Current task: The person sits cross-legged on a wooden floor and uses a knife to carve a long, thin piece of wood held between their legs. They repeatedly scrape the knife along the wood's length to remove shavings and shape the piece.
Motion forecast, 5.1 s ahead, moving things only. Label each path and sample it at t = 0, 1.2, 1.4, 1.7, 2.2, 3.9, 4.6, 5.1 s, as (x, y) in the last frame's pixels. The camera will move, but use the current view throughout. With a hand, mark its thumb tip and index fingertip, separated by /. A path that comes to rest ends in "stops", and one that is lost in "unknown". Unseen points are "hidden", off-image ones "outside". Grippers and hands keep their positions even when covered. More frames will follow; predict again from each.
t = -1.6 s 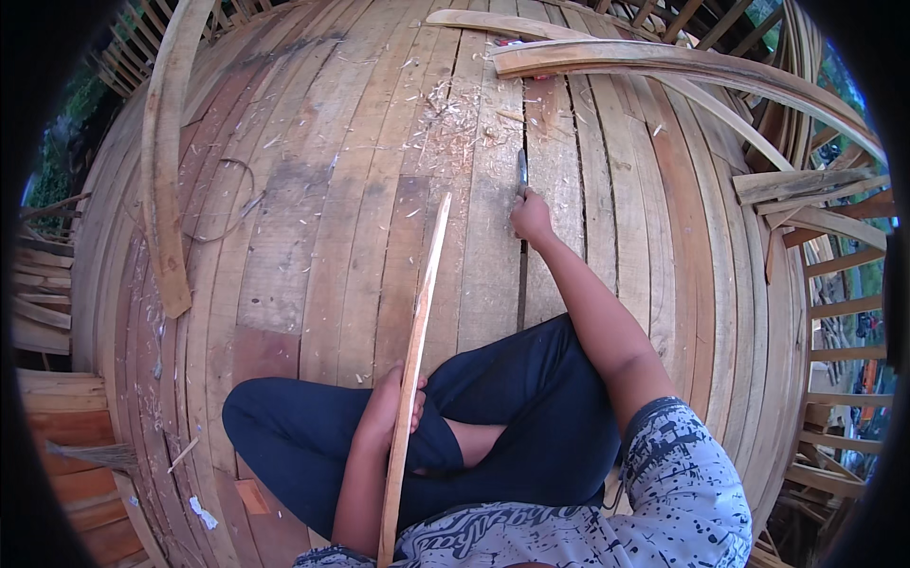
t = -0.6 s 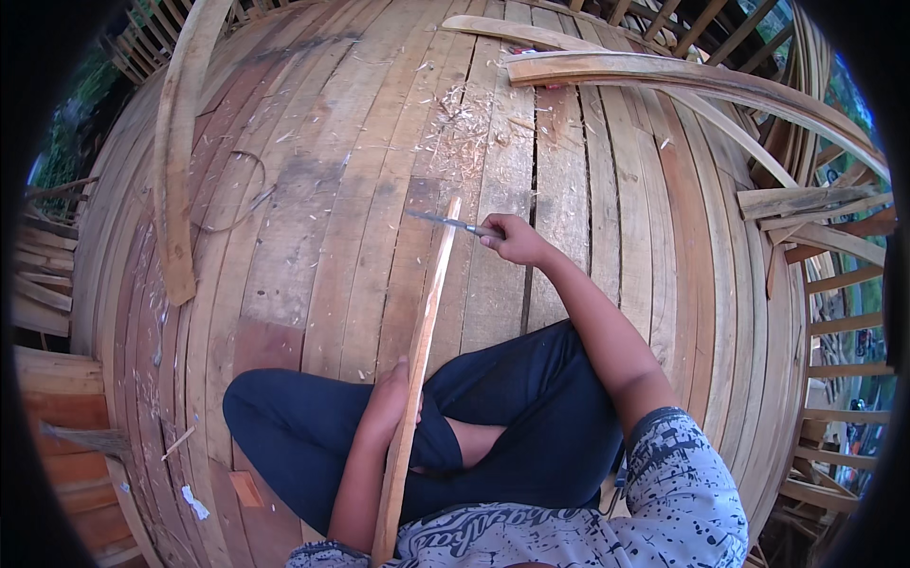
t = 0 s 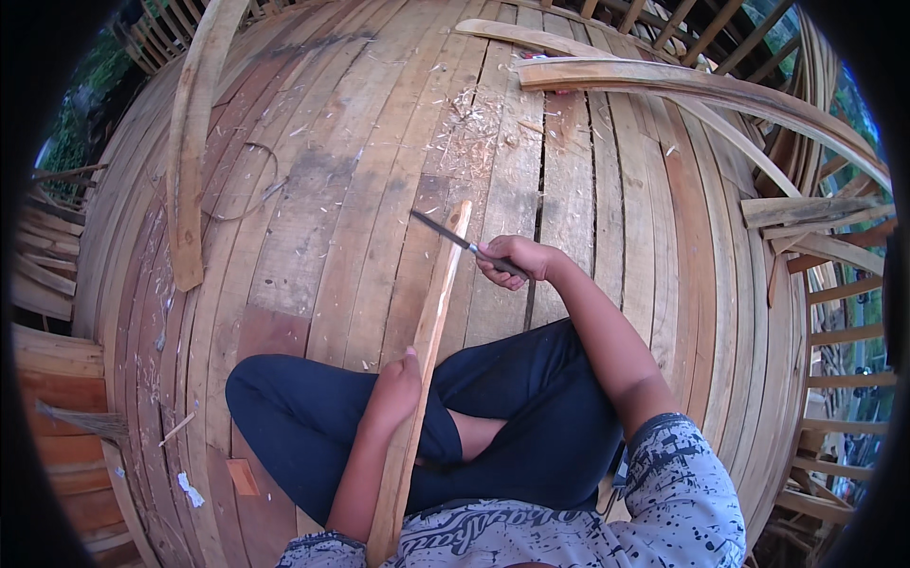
carving knife: (466, 246) (448, 252) (466, 226) (475, 222) (446, 259) (445, 253) (452, 260) (440, 278)
right hand: (481, 242)/(495, 267) (465, 240)/(491, 251) (477, 228)/(502, 238) (480, 221)/(505, 238) (463, 246)/(489, 259) (465, 245)/(489, 256) (464, 253)/(486, 261) (457, 261)/(484, 271)

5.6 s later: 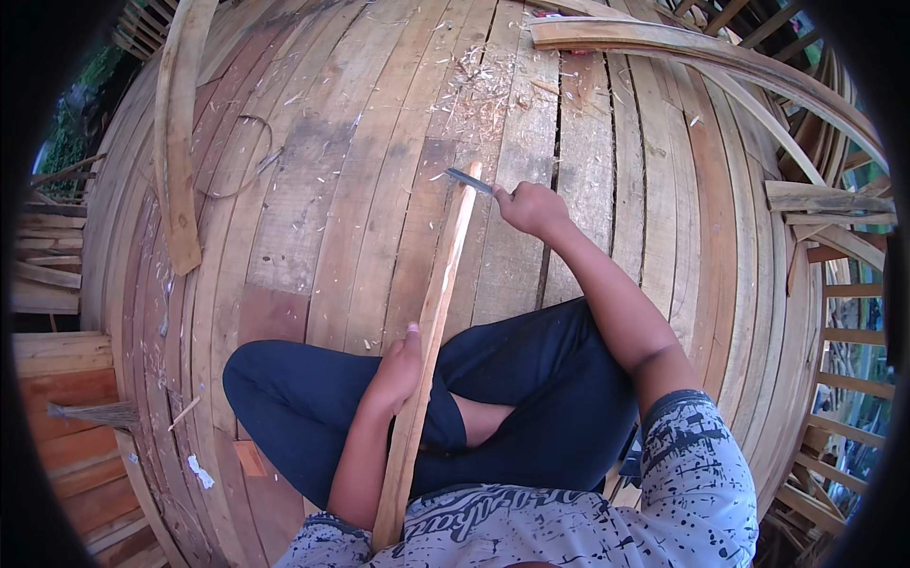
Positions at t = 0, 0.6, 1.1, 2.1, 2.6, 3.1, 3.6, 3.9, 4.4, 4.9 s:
carving knife: (485, 187) (459, 198) (471, 187) (447, 232) (447, 229) (460, 216) (474, 202) (475, 198) (457, 230) (451, 244)
right hand: (480, 206)/(508, 226) (477, 195)/(500, 216) (471, 198)/(496, 221) (464, 221)/(495, 233) (468, 215)/(496, 226) (468, 221)/(497, 231) (476, 213)/(504, 227) (479, 210)/(506, 225) (470, 231)/(498, 241) (475, 228)/(502, 240)

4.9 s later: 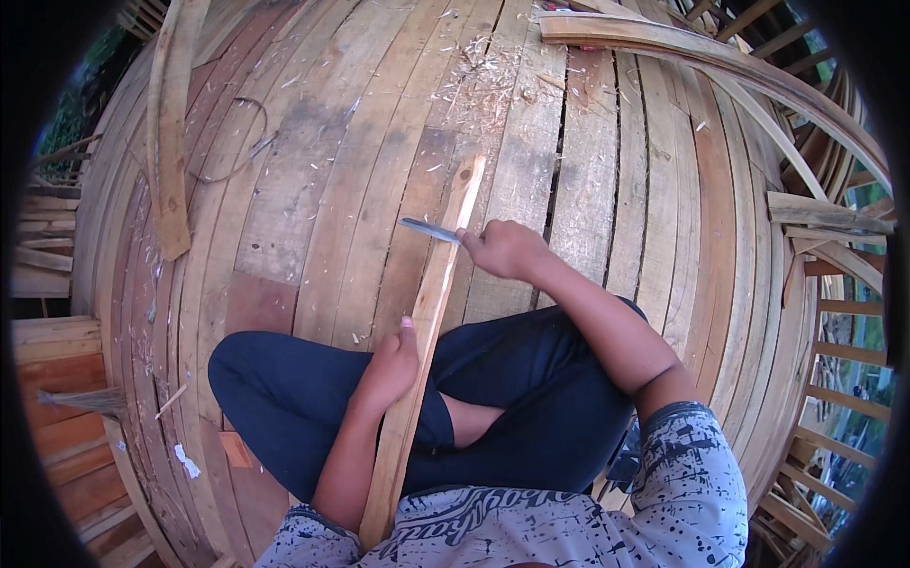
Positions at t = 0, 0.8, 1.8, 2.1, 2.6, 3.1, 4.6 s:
carving knife: (448, 236) (441, 231) (477, 196) (476, 202) (449, 231) (470, 224) (464, 219)

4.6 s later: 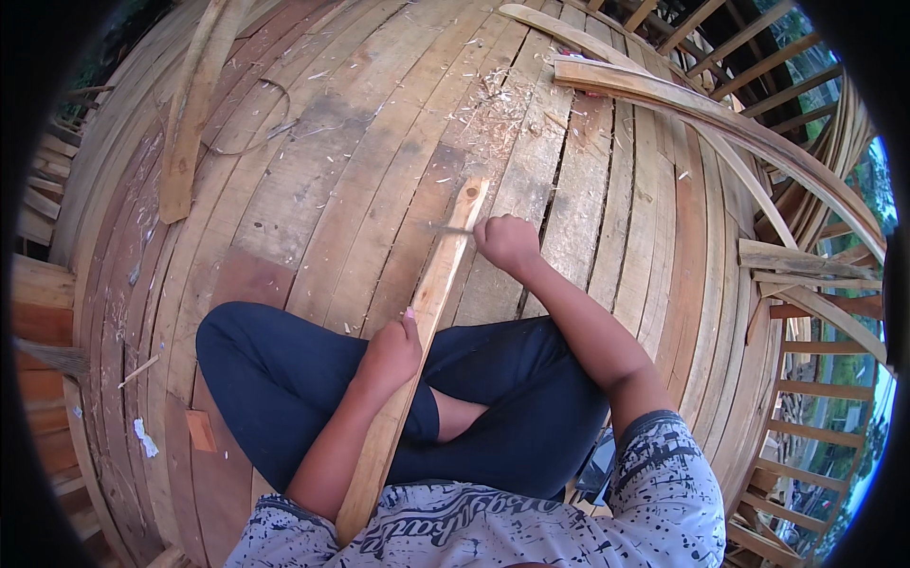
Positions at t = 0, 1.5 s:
carving knife: (466, 231) (508, 204)
right hand: (479, 232)/(493, 245) (500, 204)/(511, 219)

